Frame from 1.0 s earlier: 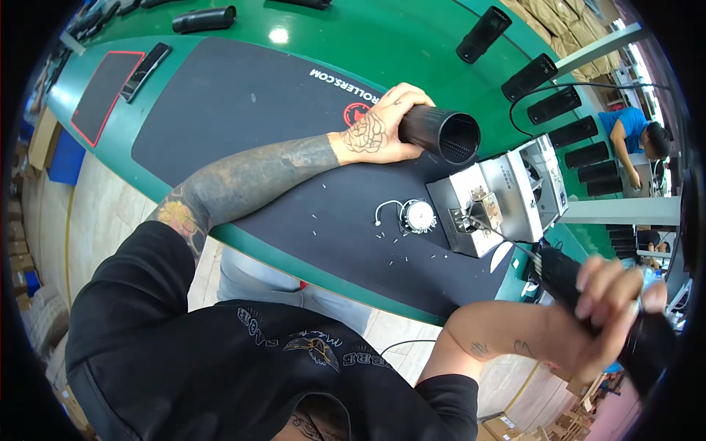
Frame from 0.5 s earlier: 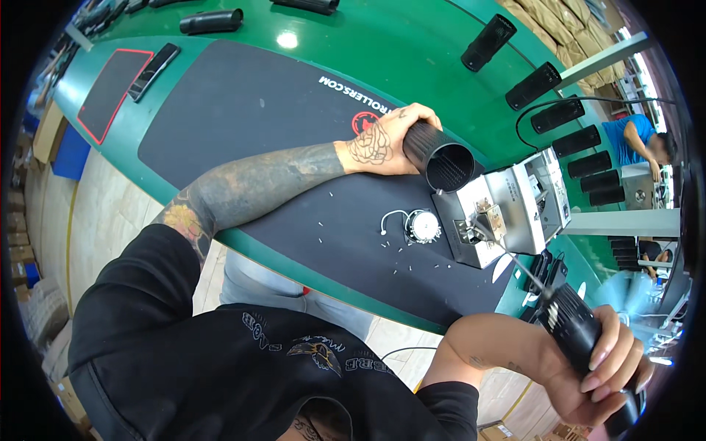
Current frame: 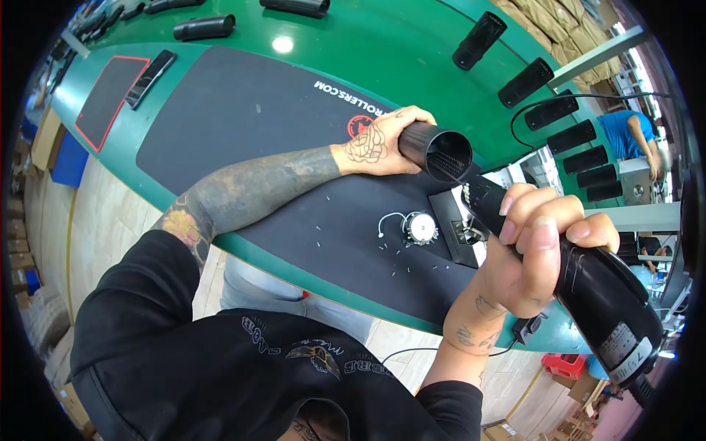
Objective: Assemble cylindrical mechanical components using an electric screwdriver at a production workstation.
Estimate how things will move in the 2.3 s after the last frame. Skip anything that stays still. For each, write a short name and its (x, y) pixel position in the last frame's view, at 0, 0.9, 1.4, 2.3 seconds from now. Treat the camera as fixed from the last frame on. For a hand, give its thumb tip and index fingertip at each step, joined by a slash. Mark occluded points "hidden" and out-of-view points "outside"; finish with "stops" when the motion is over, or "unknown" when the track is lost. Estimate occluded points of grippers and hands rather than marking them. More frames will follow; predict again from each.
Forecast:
black cylindrical tube housing: (434, 150) (429, 148) (429, 156) (408, 94)
black electric screwdriver: (560, 265) (593, 323) (563, 306) (606, 319)
left hand: (426, 167)/(435, 126) (425, 158)/(435, 122) (423, 163)/(435, 128) (380, 89)/(405, 66)
right hand: (541, 231)/(587, 228) (624, 343)/(644, 307) (593, 350)/(627, 327) (608, 305)/(632, 298)

